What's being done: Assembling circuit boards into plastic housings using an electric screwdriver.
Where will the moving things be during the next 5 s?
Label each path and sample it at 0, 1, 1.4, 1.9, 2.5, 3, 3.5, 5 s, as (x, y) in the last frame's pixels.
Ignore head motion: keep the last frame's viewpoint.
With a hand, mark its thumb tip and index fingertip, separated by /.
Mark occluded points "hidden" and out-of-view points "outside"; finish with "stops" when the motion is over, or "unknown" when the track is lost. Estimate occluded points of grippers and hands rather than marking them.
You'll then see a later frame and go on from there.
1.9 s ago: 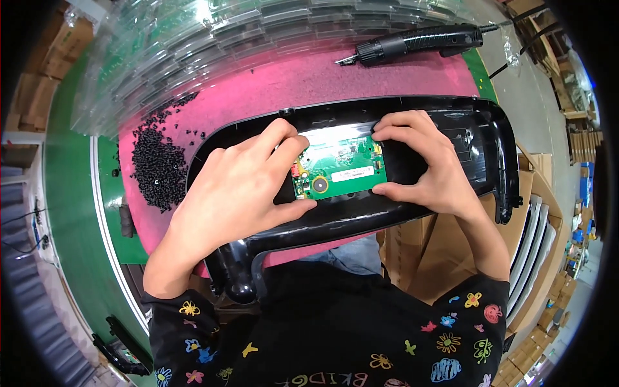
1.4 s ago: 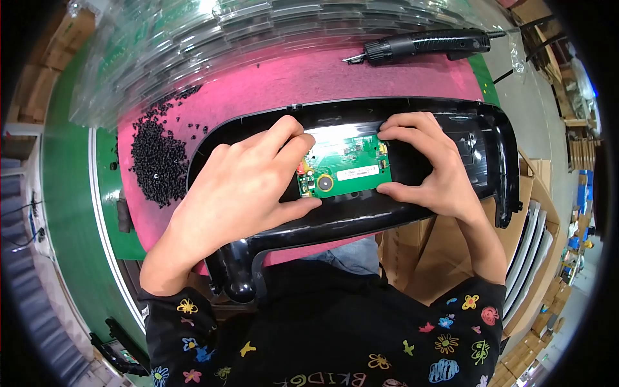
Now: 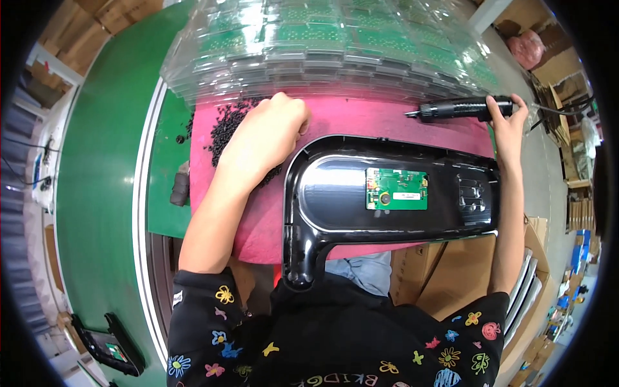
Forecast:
black electric screwdriver: (464, 108) (515, 228) (509, 233) (518, 234) (511, 172) (503, 159) (507, 168) (505, 191)
left hand: (292, 133)/(295, 124) (383, 183)/(389, 169) (386, 192)/(395, 172) (387, 188)/(398, 170) (364, 188)/(381, 176) (347, 180)/(373, 178) (348, 180)/(371, 178) (384, 139)/(390, 135)
right hand: (492, 98)/(510, 98) (562, 269)/(573, 194) (540, 281)/(554, 210) (526, 283)/(541, 218) (499, 163)/(501, 134) (489, 156)/(485, 134) (487, 165)/(490, 131) (529, 190)/(525, 144)

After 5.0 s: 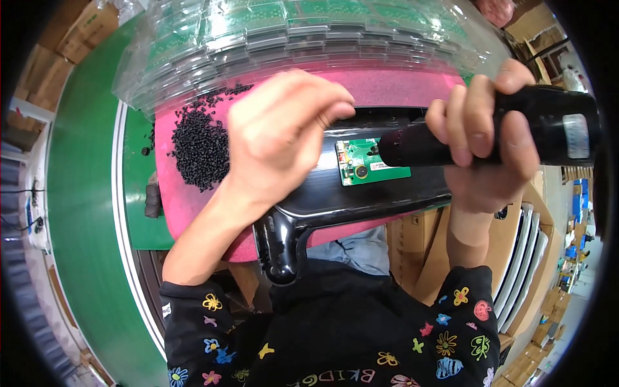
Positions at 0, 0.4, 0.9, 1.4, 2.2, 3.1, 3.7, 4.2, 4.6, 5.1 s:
black electric screwdriver: (488, 134) (447, 108) (426, 103) (465, 153) (467, 171) (422, 94) (422, 84) (474, 137) (473, 148) (452, 146)
left hand: (339, 106)/(344, 99) (333, 103)/(330, 96) (338, 125)/(334, 116) (356, 172)/(361, 158) (358, 173)/(358, 162) (340, 139)/(331, 132) (338, 143)/(336, 132) (365, 149)/(364, 137) (359, 151)/(363, 139) (350, 141)/(354, 130)
right hand: (521, 131)/(503, 76) (442, 93)/(428, 63) (414, 99)/(406, 63) (553, 157)/(539, 111) (548, 227)/(552, 149) (408, 99)/(387, 72) (398, 99)/(373, 79) (565, 151)/(530, 79) (561, 183)/(534, 107) (472, 160)/(440, 113)

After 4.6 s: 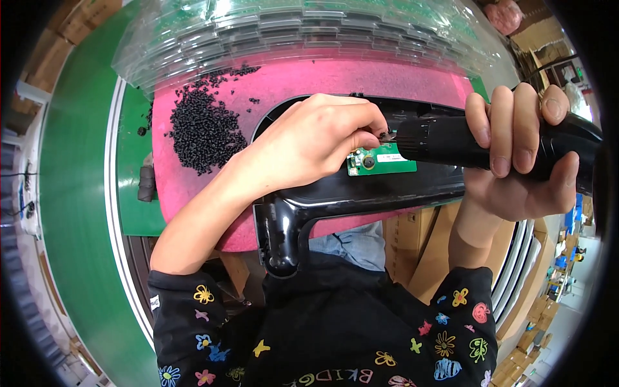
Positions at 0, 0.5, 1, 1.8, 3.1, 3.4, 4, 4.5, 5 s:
black electric screwdriver: (495, 145) (479, 141) (468, 149) (487, 157) (505, 168) (502, 165) (496, 147) (500, 137) (460, 75)
left hand: (372, 141)/(376, 129) (362, 131)/(367, 119) (362, 124)/(355, 117) (370, 155)/(366, 144) (373, 158)/(367, 138) (372, 159)/(366, 139) (371, 163)/(362, 143) (364, 121)/(367, 106) (329, 118)/(324, 103)
right hand: (572, 186)/(554, 113) (496, 156)/(465, 107) (446, 195)/(427, 125) (562, 199)/(541, 129) (552, 186)/(541, 128) (554, 182)/(540, 125) (546, 172)/(515, 105) (545, 144)/(510, 93) (522, 90)/(515, 87)

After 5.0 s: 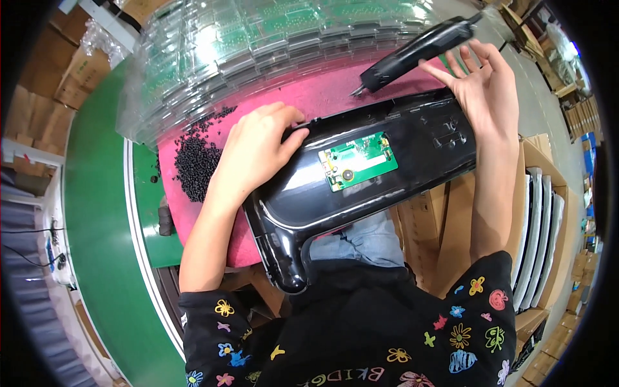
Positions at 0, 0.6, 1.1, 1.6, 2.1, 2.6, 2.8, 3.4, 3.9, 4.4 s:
black plastic housing: (368, 170) (378, 144) (387, 149) (70, 181) (104, 296) (111, 348) stops
green circuit board: (358, 161) (355, 147) (361, 158) (112, 261) (112, 304) (123, 357) stops
black electric screwdriver: (416, 53) (404, 59) stops
left hand: (302, 132)/(296, 120) (304, 127)/(295, 122) (299, 132)/(283, 135) (126, 281)/(123, 274) (125, 311)/(126, 309) (123, 280)/(113, 277) (225, 220)/(235, 213) (280, 209)/(294, 205) (285, 209)/(299, 203) (288, 210)/(300, 203)

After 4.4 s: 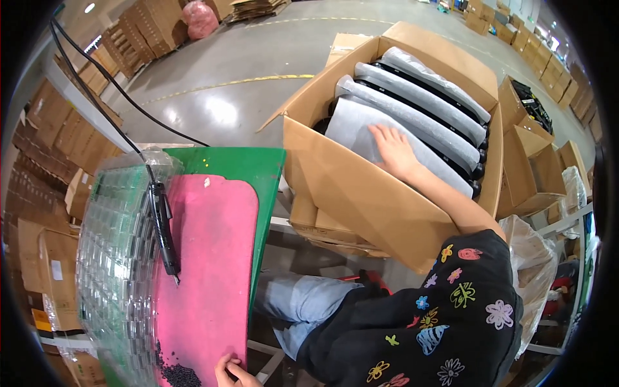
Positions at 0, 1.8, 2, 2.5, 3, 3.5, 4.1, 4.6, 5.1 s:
black plastic housing: hidden hidden hidden (402, 119) (393, 54) (241, 290) (225, 299) stops
green circuit board: (99, 182) (99, 182) (99, 182) (99, 182) (99, 182) (99, 182) (99, 185) (85, 208) (157, 321)
white foam sheet: (392, 145) (397, 135) (388, 124) (381, 105) stops
left hand: (229, 363)/(230, 354) (245, 361)/(243, 357) (245, 358)/(242, 354) (248, 359)/(245, 355) (252, 361)/(247, 358) (206, 336)/(183, 327) (190, 329)/(184, 336) (175, 330)/(164, 332) (178, 340)/(142, 330)
right hand: (378, 158)/(374, 124) (385, 162)/(386, 163) (401, 112)/(400, 95) (395, 133)/(394, 122) (403, 23)/(391, 12) (193, 284)/(189, 266) (110, 178)/(106, 177) (91, 198)/(80, 201) (149, 300)/(134, 310)

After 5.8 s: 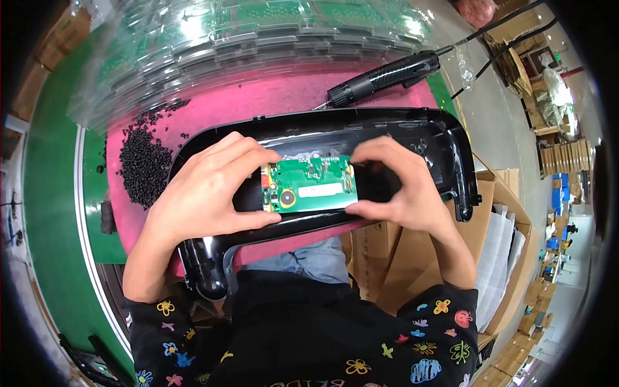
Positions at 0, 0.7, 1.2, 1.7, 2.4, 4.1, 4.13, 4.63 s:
black electric screwdriver: (383, 78) (383, 78) (383, 78) (383, 78) (392, 81) (308, 220) (311, 219) (438, 124)
green circuit board: (309, 184) (303, 168) (303, 168) (301, 170) stops
left hand: (268, 215)/(277, 159) (259, 209)/(268, 151) (262, 208)/(269, 151) (267, 204)/(272, 149) (186, 145)/(190, 123) (250, 174)/(250, 163) (250, 174)/(251, 162) (248, 175)/(258, 167)
right hand: (352, 207)/(357, 160) (346, 190)/(344, 145) (347, 187)/(346, 146) (352, 187)/(350, 145) (421, 61)/(424, 50) (469, 336)/(465, 147) (470, 335)/(469, 149) (440, 108)/(432, 71)

